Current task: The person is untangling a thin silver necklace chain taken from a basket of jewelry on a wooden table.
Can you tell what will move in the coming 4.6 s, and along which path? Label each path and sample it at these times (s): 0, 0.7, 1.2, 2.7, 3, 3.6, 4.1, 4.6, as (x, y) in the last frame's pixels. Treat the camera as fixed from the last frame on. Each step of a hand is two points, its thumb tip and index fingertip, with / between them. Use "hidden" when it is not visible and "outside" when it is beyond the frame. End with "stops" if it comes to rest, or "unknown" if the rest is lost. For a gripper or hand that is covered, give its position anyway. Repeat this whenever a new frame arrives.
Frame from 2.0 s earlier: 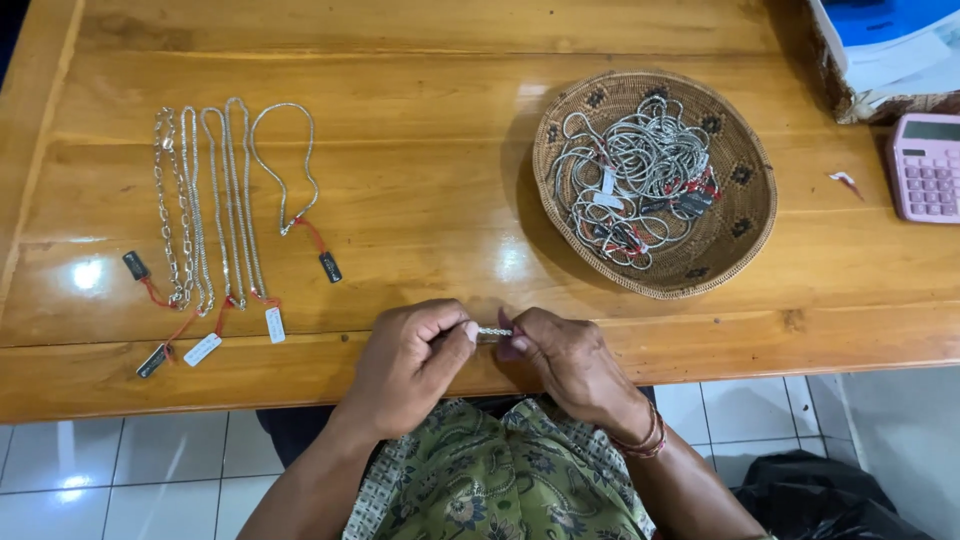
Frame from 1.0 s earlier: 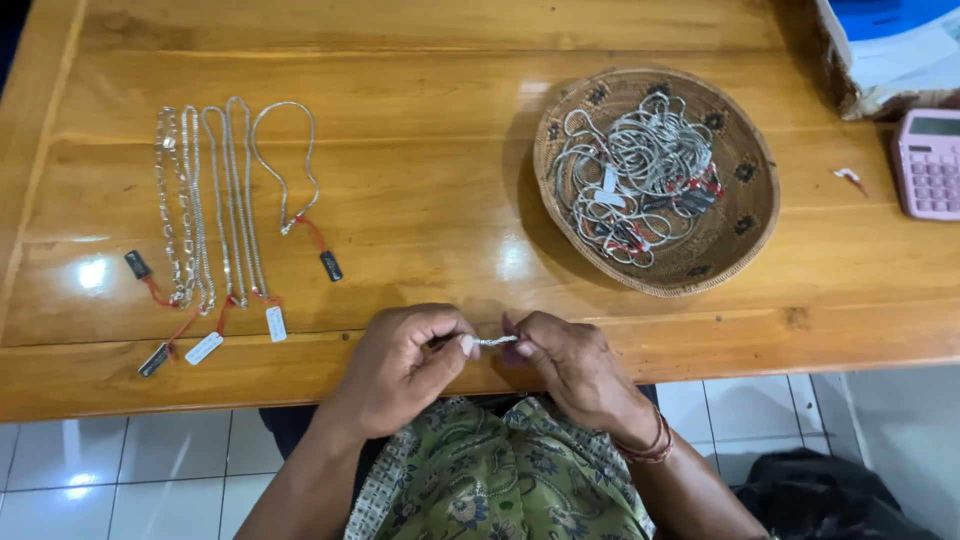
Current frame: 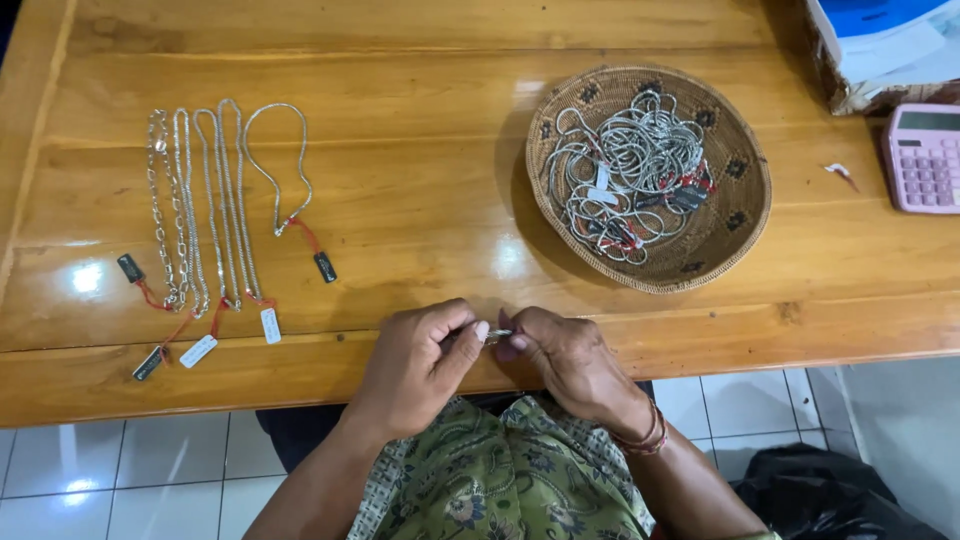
silver chain with tags: (497, 333) (486, 326) (491, 330) (483, 350) (502, 339) (487, 323) (484, 261) (445, 191)
small maroon polishing cloth: (506, 341) (490, 340) (516, 316) (503, 323) (505, 357) (487, 363) (482, 339) (460, 274)
left hand: (477, 325)/(464, 358) (480, 312)/(467, 347) (484, 342)/(483, 343) (504, 347)/(500, 355) (506, 337)/(487, 366) (484, 281)/(466, 321) (517, 170)/(433, 212) (447, 108)/(390, 146)
right hand: (516, 337)/(517, 350) (492, 335)/(495, 347) (527, 322)/(523, 328) (516, 351)/(489, 319) (508, 351)/(496, 351) (489, 338)/(476, 365) (498, 318)/(486, 344) (469, 253)/(462, 279)

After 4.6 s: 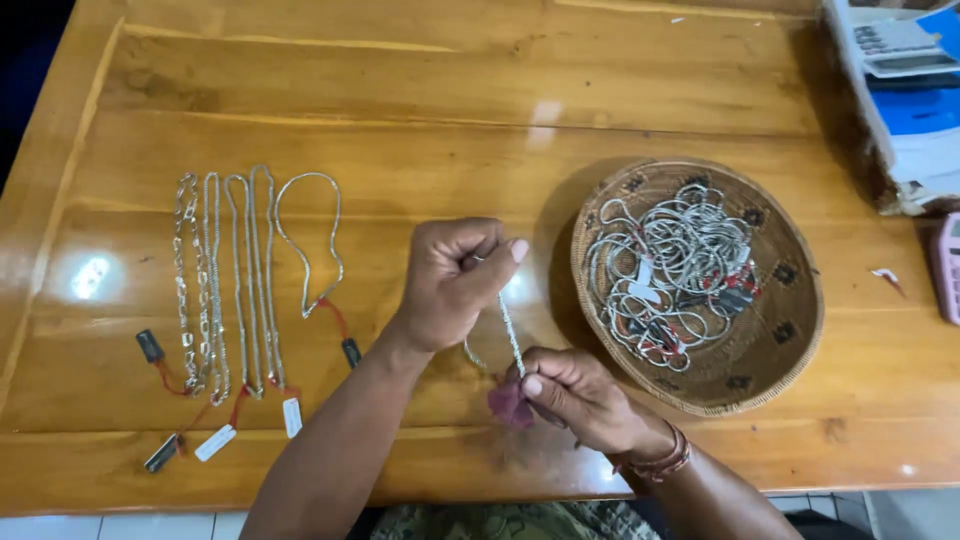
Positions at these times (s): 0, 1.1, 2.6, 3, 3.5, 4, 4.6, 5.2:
silver chain with tags: (507, 321) (542, 300) (544, 267) stops
small maroon polishing cloth: (510, 402) (529, 341) (532, 340) (532, 337) (519, 350) (501, 360) (535, 320) (528, 325)
left hand: (524, 244)/(459, 277) (566, 273)/(566, 285) (553, 271)/(556, 213) (555, 269)/(556, 208) (549, 272)/(551, 207) (543, 269)/(539, 192) (541, 273)/(532, 202) (547, 284)/(537, 205)
right hand: (523, 384)/(509, 404) (555, 321)/(535, 359) (542, 307)/(533, 331) (543, 311)/(536, 332) (517, 326)/(508, 346) (508, 341)/(500, 357) (543, 304)/(533, 315) (529, 308)/(524, 321)

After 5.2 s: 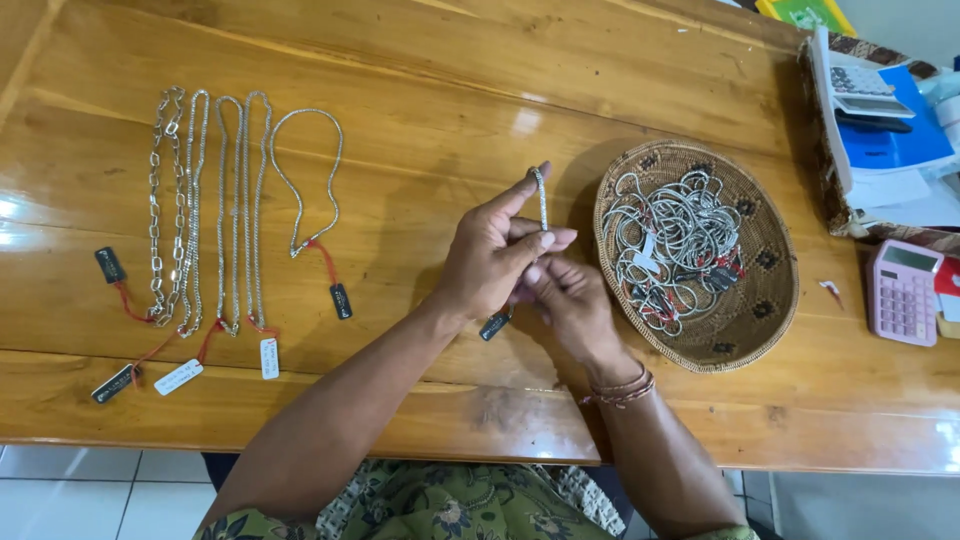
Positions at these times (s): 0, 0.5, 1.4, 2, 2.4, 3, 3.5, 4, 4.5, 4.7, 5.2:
silver chain with tags: (543, 225) (537, 226) (536, 215) (541, 218) (539, 220) (533, 211) stops
small maroon polishing cloth: (525, 285) (518, 283) (530, 272) (525, 275) (523, 275) (505, 287) (508, 284) (506, 284) (520, 276) (521, 281) (514, 285)
left hand: (552, 240)/(549, 160) (549, 232)/(544, 157) (548, 230)/(545, 160) (548, 229)/(546, 163) (549, 230)/(552, 164) (542, 222)/(542, 154) (536, 220)/(532, 152) (537, 216)/(532, 147) (550, 226)/(553, 168) (548, 221)/(552, 158) (544, 218)/(547, 162)
right hand: (527, 268)/(521, 282) (539, 285)/(522, 266) (533, 252)/(523, 256) (528, 254)/(517, 260) (520, 257)/(507, 267) (503, 270)/(496, 284) (513, 271)/(509, 287) (513, 274)/(509, 286) (534, 261)/(528, 278) (527, 261)/(523, 279) (516, 271)/(511, 290)

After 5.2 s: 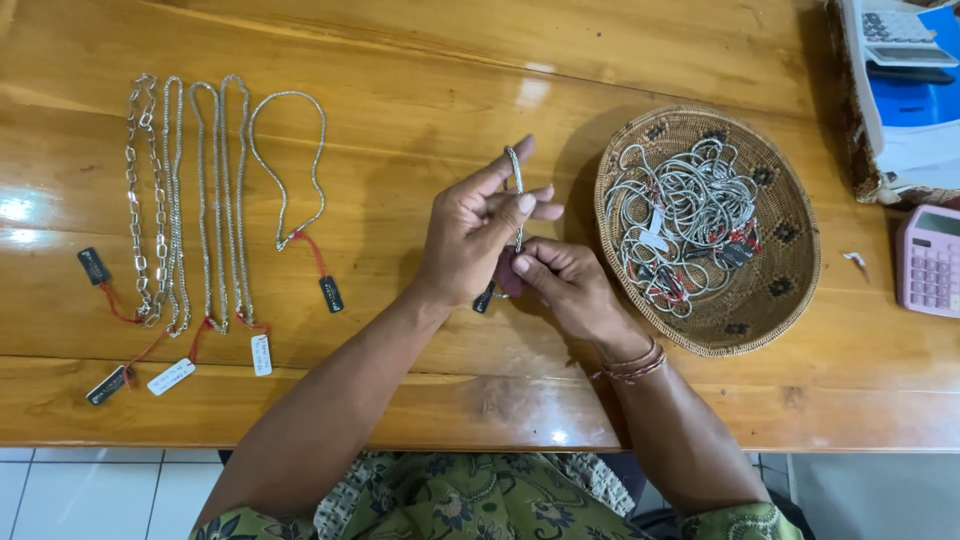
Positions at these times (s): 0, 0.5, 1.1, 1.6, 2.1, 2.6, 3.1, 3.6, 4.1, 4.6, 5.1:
silver chain with tags: (521, 198) (519, 194) (529, 194) (526, 194) (538, 205) (514, 192) (527, 188) (539, 202) (529, 194) (509, 218) (529, 193)
small maroon polishing cloth: (509, 272) (513, 269) (522, 271) (516, 268) (526, 267) (520, 260) (530, 254) (531, 257) (521, 258) (509, 264) (528, 251)
left hand: (535, 201)/(537, 138) (533, 199)/(534, 133) (536, 202)/(540, 141) (544, 203)/(552, 140) (557, 219)/(567, 163) (525, 186)/(541, 159) (541, 202)/(553, 172) (558, 213)/(575, 195) (539, 197)/(560, 196) (529, 178)/(550, 172) (544, 197)/(564, 190)
right hand: (510, 257)/(506, 277) (520, 253)/(516, 274) (523, 246)/(521, 276) (514, 259)/(500, 267) (534, 243)/(518, 252) (533, 263)/(516, 257) (550, 260)/(520, 235) (535, 246)/(526, 243) (531, 255)/(521, 260) (518, 260)/(508, 269) (537, 248)/(525, 253)

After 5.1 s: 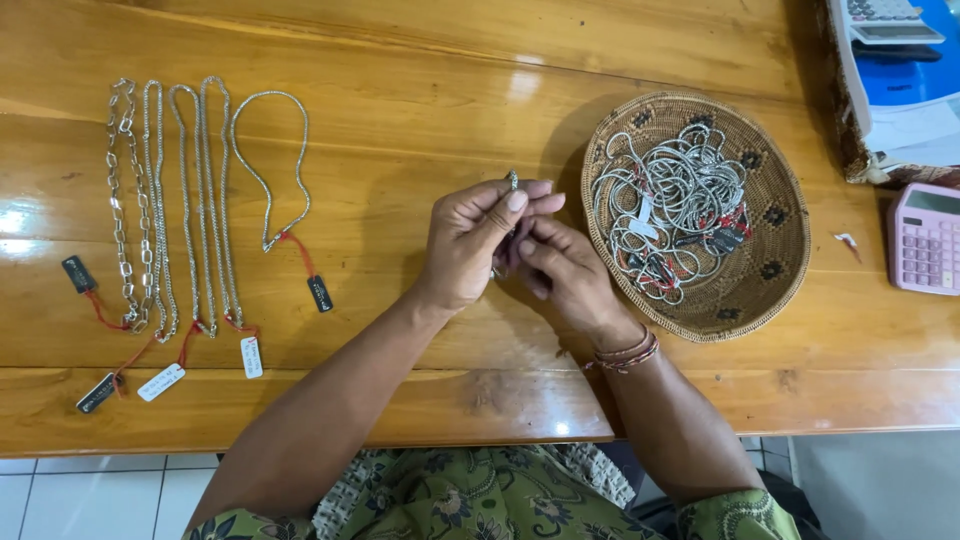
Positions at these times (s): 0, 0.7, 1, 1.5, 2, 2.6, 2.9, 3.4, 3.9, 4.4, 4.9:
silver chain with tags: (513, 187) (483, 210) (511, 212) (494, 210) (509, 212) (505, 220) (507, 223) (505, 219) (506, 190) (513, 218) (527, 206)
small maroon polishing cloth: (514, 246) (485, 258) (507, 252) (491, 266) (502, 265) (506, 273) (505, 255) (504, 253) (511, 256) (511, 260) (535, 261)
left hand: (526, 191)/(547, 183) (482, 161)/(510, 159) (519, 186)/(545, 180) (499, 171)/(523, 173) (521, 191)/(551, 193) (503, 181)/(531, 185) (512, 183)/(540, 183) (502, 183)/(534, 183) (519, 193)/(545, 189) (514, 186)/(541, 183) (534, 212)/(562, 205)
right hand: (524, 242)/(512, 248) (499, 256)/(492, 267) (517, 247)/(509, 255) (497, 255)/(495, 280) (511, 255)/(505, 272) (507, 260)/(510, 286) (518, 269)/(503, 268) (514, 247)/(510, 258) (521, 251)/(508, 252) (515, 246)/(504, 262) (536, 235)/(525, 251)

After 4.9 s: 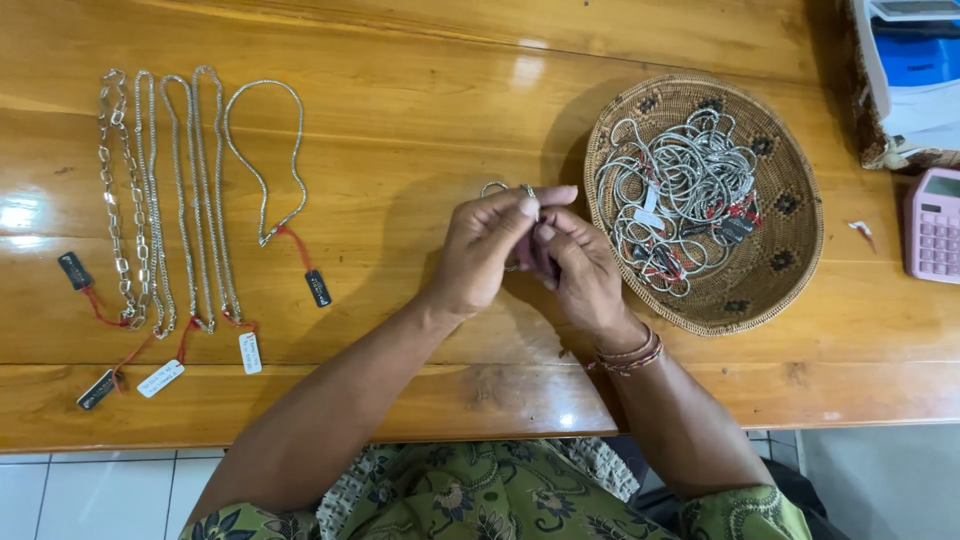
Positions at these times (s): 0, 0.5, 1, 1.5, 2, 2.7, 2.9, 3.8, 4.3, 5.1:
silver chain with tags: (528, 195) (498, 218) (522, 199) (497, 207) (521, 189) (487, 198) (482, 192) (484, 192) (502, 220) (507, 222)
small maroon polishing cloth: (537, 252) (499, 258) (531, 250) (496, 257) (516, 258) (497, 258) (508, 256) (498, 226) (507, 253) (519, 227)
left hand: (535, 202)/(564, 195) (501, 169)/(531, 174) (537, 197)/(558, 199) (502, 166)/(529, 165) (536, 195)/(555, 175) (485, 156)/(505, 139) (468, 150)/(490, 130) (495, 168)/(517, 161) (514, 174)/(537, 177) (526, 195)/(559, 179)
right hand: (538, 226)/(527, 242) (513, 246)/(495, 252) (533, 234)/(519, 227) (509, 245)/(497, 256) (524, 238)/(501, 246) (506, 264)/(495, 268) (517, 262)/(494, 248) (508, 217)/(499, 218) (524, 249)/(514, 240) (523, 217)/(503, 210)

